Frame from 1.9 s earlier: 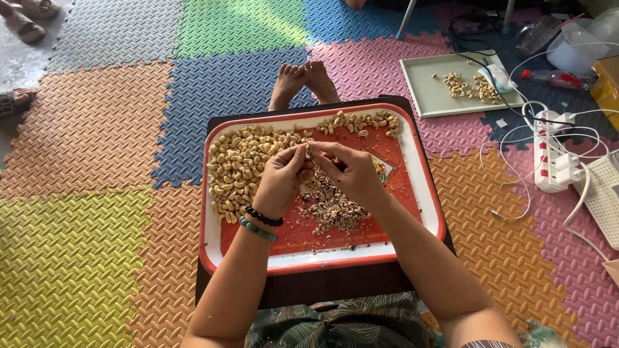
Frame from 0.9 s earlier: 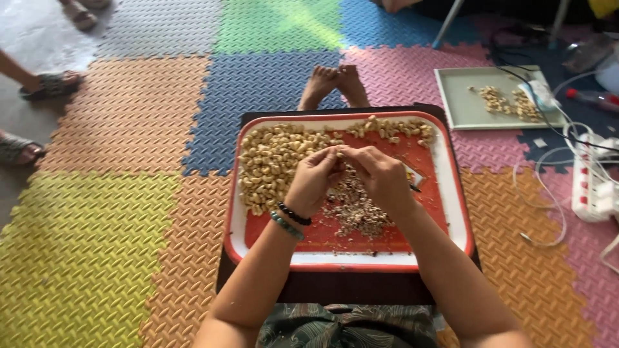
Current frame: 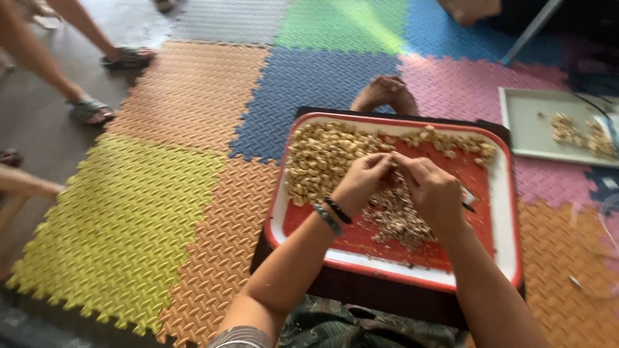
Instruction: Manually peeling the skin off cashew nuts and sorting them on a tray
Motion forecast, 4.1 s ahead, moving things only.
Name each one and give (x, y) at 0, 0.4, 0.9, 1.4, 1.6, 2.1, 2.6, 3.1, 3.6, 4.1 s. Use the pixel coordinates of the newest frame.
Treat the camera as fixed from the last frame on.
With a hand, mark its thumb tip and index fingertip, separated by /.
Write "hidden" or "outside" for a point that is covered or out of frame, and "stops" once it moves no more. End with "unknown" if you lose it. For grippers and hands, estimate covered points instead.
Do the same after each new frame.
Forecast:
small black peeling knife: (465, 205) (429, 171) (429, 176) (471, 159) (486, 153) (465, 180) (432, 152) (421, 151) (422, 165) (435, 166)
cashew nut: hidden hidden hidden hidden hidden hidden hidden (387, 150) (402, 158) (402, 162)
left hand: (389, 158)/(395, 156) (378, 154)/(386, 147) (384, 158)/(392, 153) (384, 159)/(389, 152) (358, 148)/(359, 139) (354, 139)/(344, 115) (378, 157)/(381, 143) (386, 166)/(390, 150) (393, 168)/(395, 155) (397, 164)/(406, 158)
right hand: (401, 166)/(395, 158) (413, 162)/(411, 144) (408, 164)/(405, 151) (429, 155)/(422, 150) (467, 149)/(487, 123) (413, 149)/(415, 123) (418, 156)/(426, 129) (406, 158)/(408, 125) (396, 165)/(414, 132) (403, 167)/(426, 131)

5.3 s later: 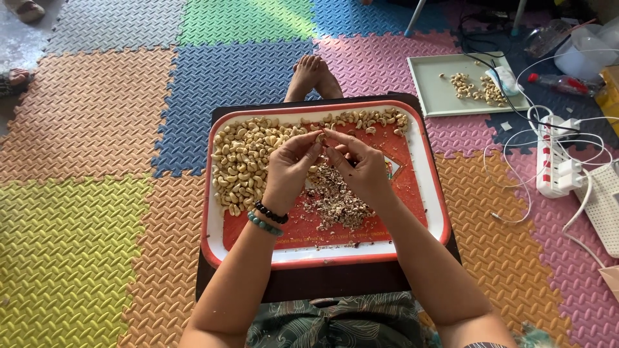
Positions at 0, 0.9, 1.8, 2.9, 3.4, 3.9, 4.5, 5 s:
left hand: (317, 146)/(318, 132) (322, 147)/(322, 135) (322, 150)/(320, 140) (320, 150)/(318, 142) (324, 151)/(321, 143) (325, 152)/(322, 145) (318, 145)/(318, 139) (322, 148)/(320, 135)

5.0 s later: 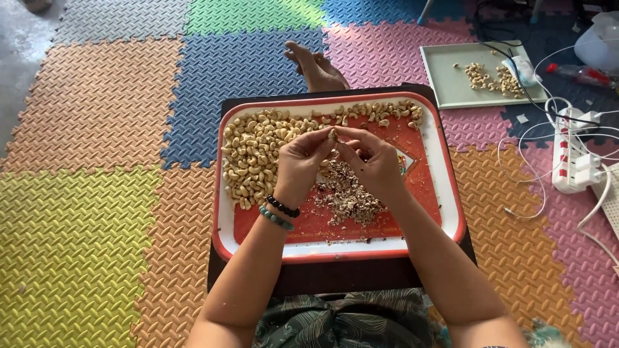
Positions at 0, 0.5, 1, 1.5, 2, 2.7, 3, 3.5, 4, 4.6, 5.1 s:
small black peeling knife: (359, 153) (356, 150) (357, 151) (359, 154) (362, 153) (356, 152) (356, 151) (356, 151) (357, 157) (358, 153) (402, 176)

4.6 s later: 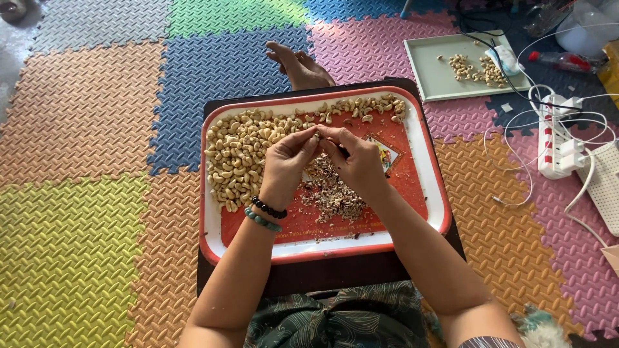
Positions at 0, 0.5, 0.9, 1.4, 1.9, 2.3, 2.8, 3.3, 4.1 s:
small black peeling knife: (342, 150) (387, 171) (341, 149) stops

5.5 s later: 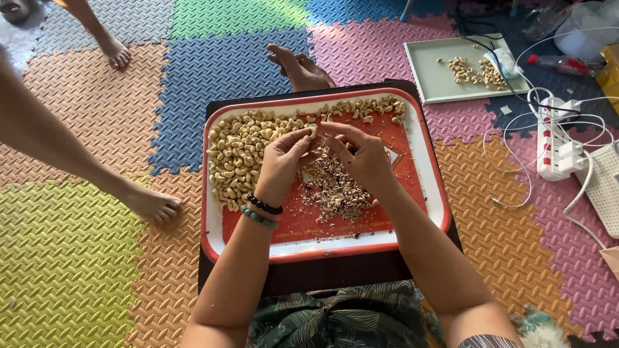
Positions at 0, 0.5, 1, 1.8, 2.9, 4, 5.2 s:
small black peeling knife: (349, 147) (343, 147) (345, 146) (346, 150) (381, 120) (405, 114) (363, 135)
left hand: (306, 138)/(311, 130) (311, 139)/(314, 132) (309, 139)/(312, 131) (310, 137)/(312, 136) (302, 131)/(302, 124) (298, 142)/(300, 127) (288, 137)/(294, 130)
right hand: (327, 137)/(321, 123) (323, 138)/(318, 126) (322, 137)/(319, 128) (323, 139)/(316, 132) (368, 115)/(375, 88) (387, 110)/(411, 81) (345, 134)/(352, 103)

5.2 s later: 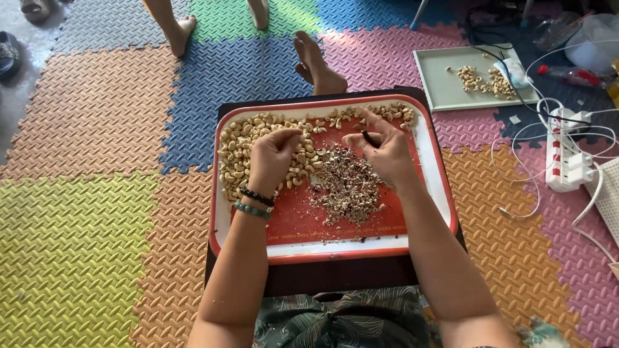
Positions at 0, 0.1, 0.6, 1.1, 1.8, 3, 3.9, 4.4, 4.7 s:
small black peeling knife: (370, 139) (365, 142) (354, 144) (354, 153) (353, 157) (355, 150) (354, 153) (351, 157) hidden
cashew nut: hidden (307, 128) (322, 138) (322, 138) (321, 140) (323, 139) (323, 140) (320, 143) hidden
left hand: (296, 140)/(302, 133) (309, 142)/(310, 126) (325, 144)/(321, 131) (325, 149)/(316, 133) (323, 148)/(316, 134) (322, 145)/(317, 133) (325, 148)/(318, 133) (324, 147)/(314, 131) (299, 146)/(301, 134)
right hand: (352, 138)/(361, 108) (347, 140)/(353, 108) (334, 145)/(346, 110) (333, 144)/(329, 127) (330, 147)/(325, 135) (336, 138)/(329, 128) (332, 141)/(326, 135) (329, 148)/(324, 140) (382, 117)/(391, 95)

